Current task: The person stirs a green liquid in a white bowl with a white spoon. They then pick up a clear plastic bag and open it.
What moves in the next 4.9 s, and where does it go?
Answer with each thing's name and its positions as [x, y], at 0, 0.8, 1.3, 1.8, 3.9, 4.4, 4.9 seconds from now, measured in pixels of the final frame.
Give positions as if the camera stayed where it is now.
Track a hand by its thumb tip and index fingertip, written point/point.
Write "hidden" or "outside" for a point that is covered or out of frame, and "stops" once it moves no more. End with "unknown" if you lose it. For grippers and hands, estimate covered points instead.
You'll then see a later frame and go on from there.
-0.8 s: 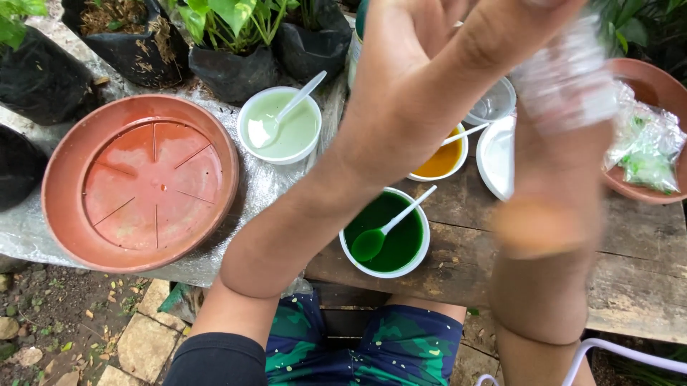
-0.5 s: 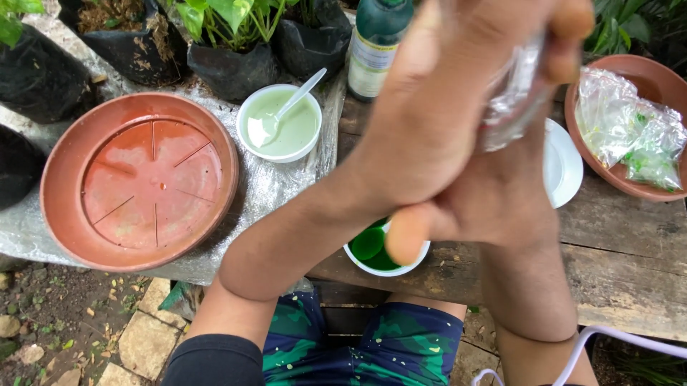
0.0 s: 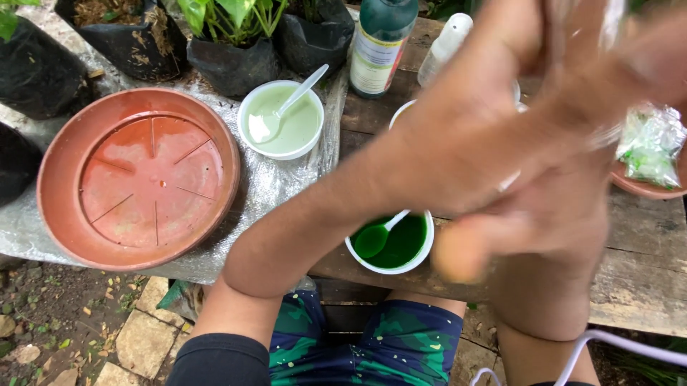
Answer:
clear plastic zip bag: [588, 59] [581, 89] [589, 79] [597, 81] [591, 55] hidden hidden
left hand: outside [460, 21]/[460, 82] [461, 27]/[460, 85] [485, 67]/[496, 76] [491, 69]/[602, 3] unknown
right hand: [539, 192]/[584, 64] outside/[634, 31] outside/[585, 32] outside/[623, 26] [683, 52]/[465, 56] [580, 39]/[563, 10] [598, 73]/[517, 84]

